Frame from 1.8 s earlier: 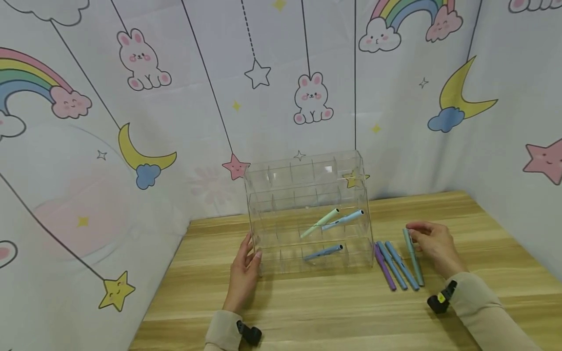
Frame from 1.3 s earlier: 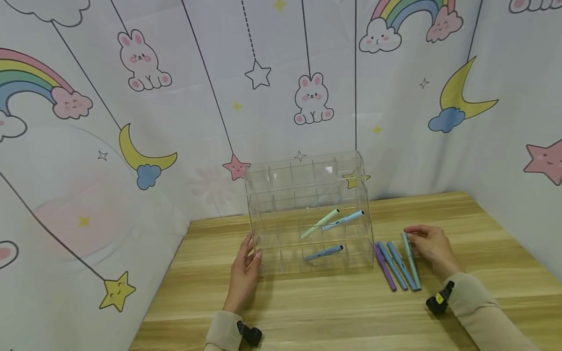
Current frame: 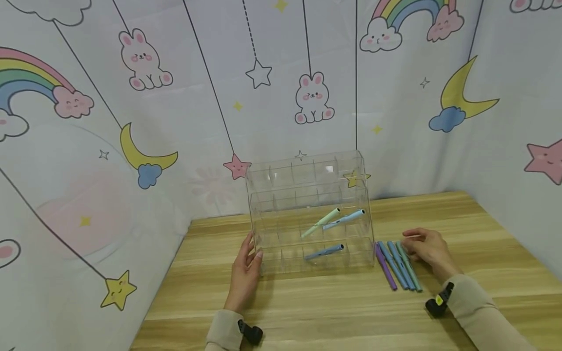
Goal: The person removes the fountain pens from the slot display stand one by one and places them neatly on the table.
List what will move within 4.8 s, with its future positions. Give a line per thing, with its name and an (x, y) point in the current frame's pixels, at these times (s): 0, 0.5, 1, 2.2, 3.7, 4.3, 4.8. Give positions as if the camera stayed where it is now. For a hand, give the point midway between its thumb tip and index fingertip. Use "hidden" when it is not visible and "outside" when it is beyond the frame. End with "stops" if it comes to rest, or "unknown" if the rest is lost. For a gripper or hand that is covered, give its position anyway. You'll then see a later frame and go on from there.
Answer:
right hand: (396, 236) (394, 226) (390, 224) (366, 225) (339, 235) (330, 238) (329, 238)

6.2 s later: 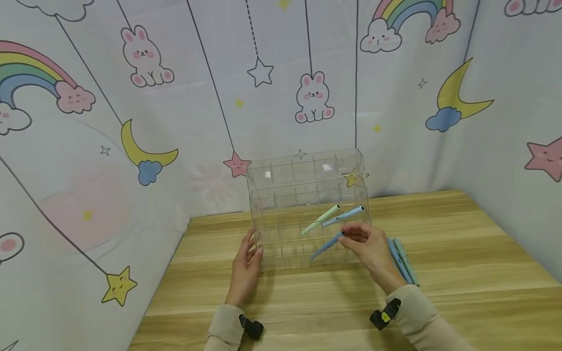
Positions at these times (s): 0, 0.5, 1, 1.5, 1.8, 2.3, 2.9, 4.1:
dark blue fountain pen: (327, 246) (335, 241) (354, 243) (362, 244) (371, 250) (388, 263) (398, 292) (410, 311)
right hand: (335, 232) (346, 226) (365, 224) (372, 225) (378, 225) (385, 227) (383, 244) (388, 267)

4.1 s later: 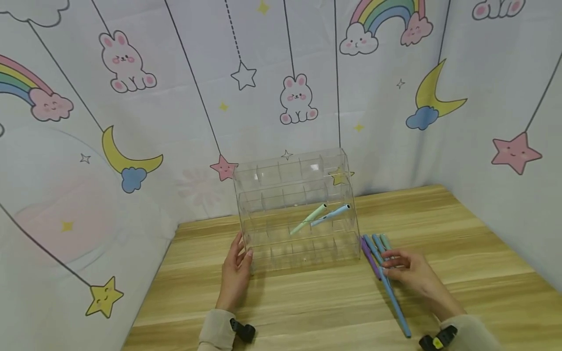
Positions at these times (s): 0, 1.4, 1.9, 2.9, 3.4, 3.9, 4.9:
dark blue fountain pen: (396, 303) (358, 292) stops
right hand: (375, 262) (352, 257) (351, 256) (351, 255) (347, 230) (344, 221) (342, 204)

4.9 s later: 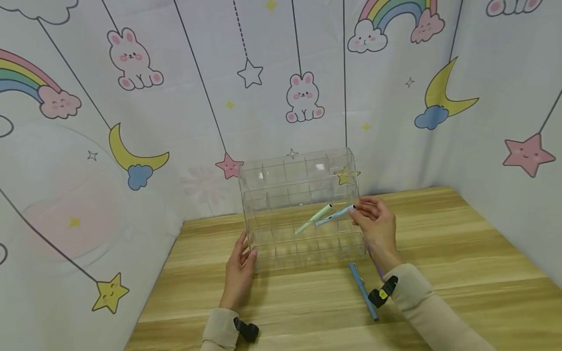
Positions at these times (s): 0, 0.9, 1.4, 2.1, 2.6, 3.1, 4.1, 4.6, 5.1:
light blue fountain pen: (335, 214) (348, 211) (355, 210) (362, 229) (354, 229) (358, 233) (353, 248) (359, 260) (368, 267)
right hand: (348, 205) (362, 201) (371, 193) (361, 199) (349, 206) (349, 207) (340, 221) (344, 217) (348, 221)

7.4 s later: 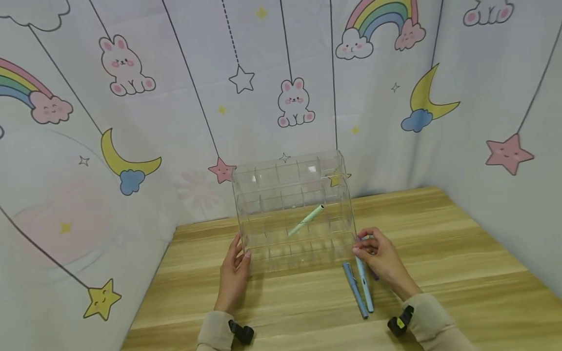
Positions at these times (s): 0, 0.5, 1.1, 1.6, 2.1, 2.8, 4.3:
right hand: (349, 242) (350, 246) (352, 251) (356, 253) (354, 255) (351, 254) (342, 217)

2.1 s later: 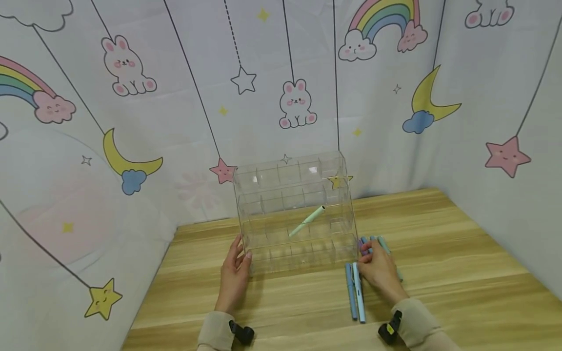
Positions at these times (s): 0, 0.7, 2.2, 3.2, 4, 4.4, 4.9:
pale green fountain pen: (307, 220) (307, 220) (307, 220) (307, 221) (308, 219) (312, 215) (322, 209)
right hand: (355, 256) (352, 255) (343, 218) (321, 211) (317, 208) (321, 203) (333, 198)

